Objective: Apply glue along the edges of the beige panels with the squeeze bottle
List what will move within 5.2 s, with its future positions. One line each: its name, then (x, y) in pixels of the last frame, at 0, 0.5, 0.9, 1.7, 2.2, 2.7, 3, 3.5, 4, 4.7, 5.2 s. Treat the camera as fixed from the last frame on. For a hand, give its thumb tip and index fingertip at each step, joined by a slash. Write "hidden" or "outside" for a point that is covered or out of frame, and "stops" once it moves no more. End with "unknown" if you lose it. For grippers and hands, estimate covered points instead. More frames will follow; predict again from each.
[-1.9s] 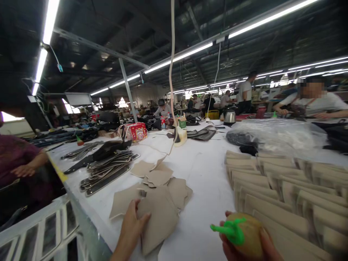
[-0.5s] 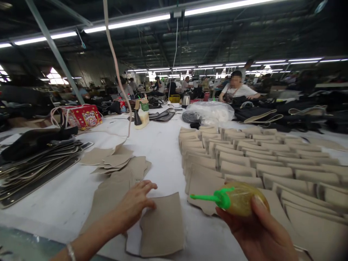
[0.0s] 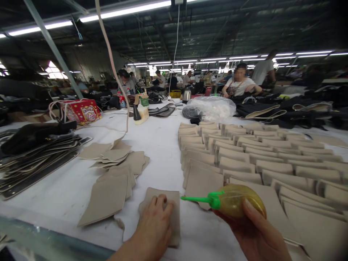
glue squeeze bottle with green nozzle: (238, 202) (244, 206) (233, 208) (201, 199) (206, 198) (206, 196) (204, 201) (202, 211) (202, 214) (203, 216) (208, 203)
beige panel: (160, 214) (155, 203) (153, 199) stops
left hand: (168, 230)/(174, 208) (168, 223)/(172, 205) (165, 201)/(169, 200) (166, 201)/(175, 196) stops
right hand: (241, 197)/(233, 185) (244, 205)/(242, 188) (229, 207)/(234, 191) (193, 202)/(200, 183) (198, 198)/(206, 184) (199, 197)/(207, 184) (198, 202)/(204, 187) (197, 211)/(202, 194) (196, 218)/(200, 199) (198, 219)/(203, 200) (202, 206)/(208, 189)

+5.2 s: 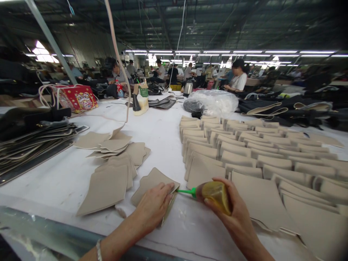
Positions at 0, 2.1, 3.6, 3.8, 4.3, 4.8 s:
glue squeeze bottle with green nozzle: (213, 196) (305, 184) hidden (238, 189) (231, 188) (201, 185)
beige panel: (154, 190) hidden (195, 169) stops
beige panel: (104, 190) (104, 190) (147, 200) (145, 191) (142, 190) (142, 189)
right hand: (207, 198)/(213, 182) (323, 181)/(282, 166) unknown

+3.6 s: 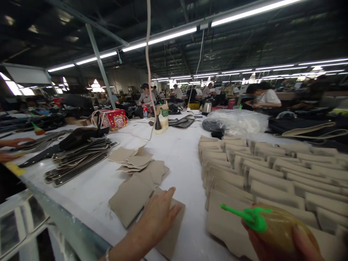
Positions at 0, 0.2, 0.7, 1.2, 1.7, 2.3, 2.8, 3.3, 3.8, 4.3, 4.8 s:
glue squeeze bottle with green nozzle: hidden (276, 236) (265, 233) (226, 220) (213, 215) (216, 211) (214, 224) (215, 228) (213, 240) (216, 229) (219, 214)
beige panel: (166, 225) (164, 214) (162, 213) stops
left hand: (177, 207)/(176, 194) (172, 231)/(173, 216) (174, 234)/(178, 218) (171, 216)/(183, 205) (172, 217)/(182, 207) stops

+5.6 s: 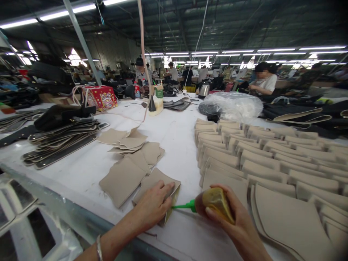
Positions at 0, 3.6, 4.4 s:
glue squeeze bottle with green nozzle: (214, 204) (274, 173) (263, 196)
beige panel: (157, 191) (220, 200) (220, 200)
beige panel: (121, 181) (167, 183) (166, 181)
left hand: (169, 195)/(176, 185) (173, 208)/(177, 201) (176, 199)/(178, 191)
right hand: (208, 206)/(213, 190) (296, 169)/(280, 164) (270, 193)/(257, 182)

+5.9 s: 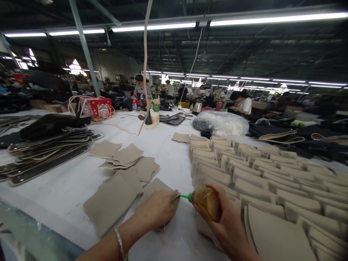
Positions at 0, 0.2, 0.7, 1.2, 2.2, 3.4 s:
glue squeeze bottle with green nozzle: (207, 202) (207, 204) (209, 201) (210, 204) (208, 214) (211, 204)
right hand: (198, 204)/(206, 187) (199, 205)/(206, 189) (201, 203)/(209, 188) (202, 204)/(209, 190) (202, 214)/(205, 199) (204, 205)/(209, 191)

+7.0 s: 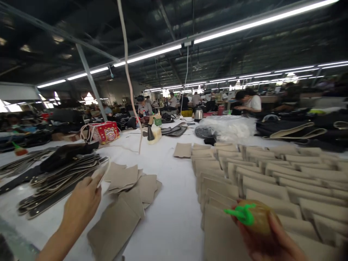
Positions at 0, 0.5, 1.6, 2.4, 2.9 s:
glue squeeze bottle with green nozzle: (257, 220) (270, 229) outside (223, 235) (225, 237)
beige panel: (101, 174) (174, 236) (172, 223) (166, 227) (167, 228)
left hand: (100, 188)/(106, 177) outside/(182, 253) (189, 240)/(196, 225) (178, 237)/(189, 223) (180, 239)/(188, 225)
right hand: (265, 214)/(255, 204) (274, 227)/(261, 214) outside/(288, 245) (213, 237)/(221, 213) (216, 238)/(221, 215)

